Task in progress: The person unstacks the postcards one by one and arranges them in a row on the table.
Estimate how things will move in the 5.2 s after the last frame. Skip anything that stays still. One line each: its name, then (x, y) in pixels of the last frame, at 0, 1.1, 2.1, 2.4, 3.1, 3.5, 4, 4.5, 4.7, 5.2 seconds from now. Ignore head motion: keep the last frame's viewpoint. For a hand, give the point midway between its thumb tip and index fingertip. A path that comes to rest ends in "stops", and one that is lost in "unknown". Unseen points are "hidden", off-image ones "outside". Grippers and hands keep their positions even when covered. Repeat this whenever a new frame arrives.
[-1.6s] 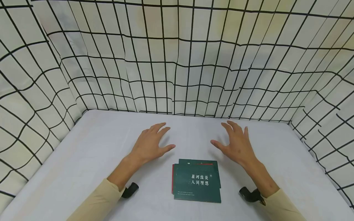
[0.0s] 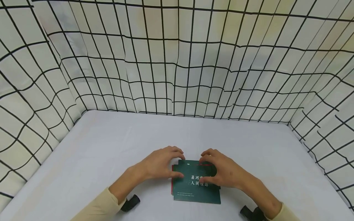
green postcard with small white text 星河滚烫 人间理想: (196, 184) (196, 184) (194, 175) (193, 170) (192, 157) (189, 151) (185, 145) (182, 141) (182, 139) (178, 135)
left hand: (177, 168) (181, 179) (180, 175) (179, 170) (173, 156) (170, 151) (166, 145) (163, 142) (161, 140) (154, 135)
right hand: (192, 172) (189, 184) (190, 176) (190, 172) (188, 160) (188, 155) (190, 144) (193, 137) (192, 135) (189, 133)

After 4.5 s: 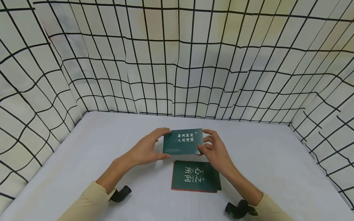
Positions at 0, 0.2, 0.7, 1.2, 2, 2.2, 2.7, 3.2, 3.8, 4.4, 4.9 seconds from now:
green postcard with small white text 星河滚烫 人间理想: (183, 142) (182, 140) (179, 136) (174, 133) (165, 129) (163, 128) (158, 129) (152, 128) (145, 128) (138, 130) (132, 129)
left hand: (164, 143) (162, 141) (155, 136) (151, 134) (142, 133) (140, 132) (136, 133) (130, 132) (125, 131) (118, 134) (112, 134)
right hand: (194, 137) (192, 136) (189, 134) (184, 135) (175, 134) (173, 134) (168, 135) (162, 136) (156, 135) (148, 137) (142, 139)

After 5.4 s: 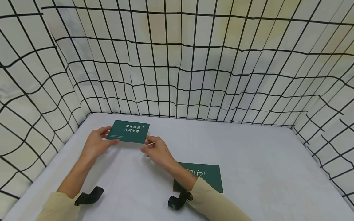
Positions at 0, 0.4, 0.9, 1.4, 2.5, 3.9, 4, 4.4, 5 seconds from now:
green postcard with small white text 星河滚烫 人间理想: (128, 132) (125, 133) (120, 133) (115, 135) (113, 138) stops
left hand: (108, 134) (105, 135) (100, 136) (94, 138) (91, 140) (115, 133) (119, 133) (127, 134) (140, 138)
right hand: (137, 142) (134, 142) (128, 145) (120, 148) (117, 149) (134, 142) (137, 142) (150, 140) (168, 141)

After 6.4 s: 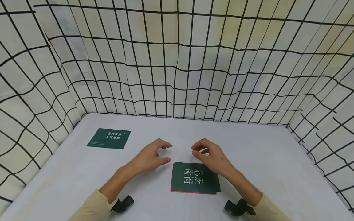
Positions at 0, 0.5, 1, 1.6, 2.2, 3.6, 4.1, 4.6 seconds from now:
green postcard with large white text 心之所向: (194, 177) (194, 177) (194, 177) (193, 177) (193, 175) (192, 169) (188, 162) (183, 156)
left hand: (164, 153) (170, 161) (175, 169) (176, 173) (176, 171) (180, 169) (176, 163) (171, 156)
right hand: (185, 151) (188, 157) (188, 167) (186, 178) (186, 179) (185, 173) (184, 167) (185, 160)

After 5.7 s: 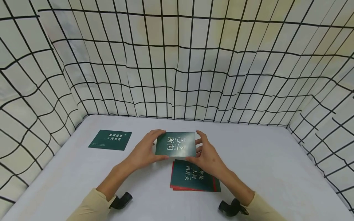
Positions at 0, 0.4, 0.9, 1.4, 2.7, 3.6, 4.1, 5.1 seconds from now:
green postcard with large white text 心之所向: (176, 144) (173, 142) (170, 140) (164, 138) (154, 137) (147, 141) (146, 142) (145, 143)
left hand: (160, 144) (157, 143) (149, 140) (145, 140) (135, 142) (129, 146) (127, 147) (125, 147)
right hand: (185, 144) (183, 142) (180, 138) (175, 140) (165, 141) (157, 144) (155, 146) (153, 147)

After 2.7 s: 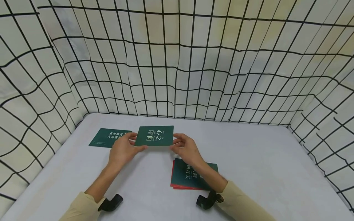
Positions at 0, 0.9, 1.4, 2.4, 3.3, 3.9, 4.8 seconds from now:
green postcard with large white text 心之所向: (154, 136) (148, 140) (146, 141) stops
left hand: (135, 141) (129, 145) (128, 145) (126, 146) (143, 145) (160, 152) (173, 159)
right hand: (165, 140) (158, 143) (156, 144) (154, 146) (163, 146) (179, 149) (186, 157)

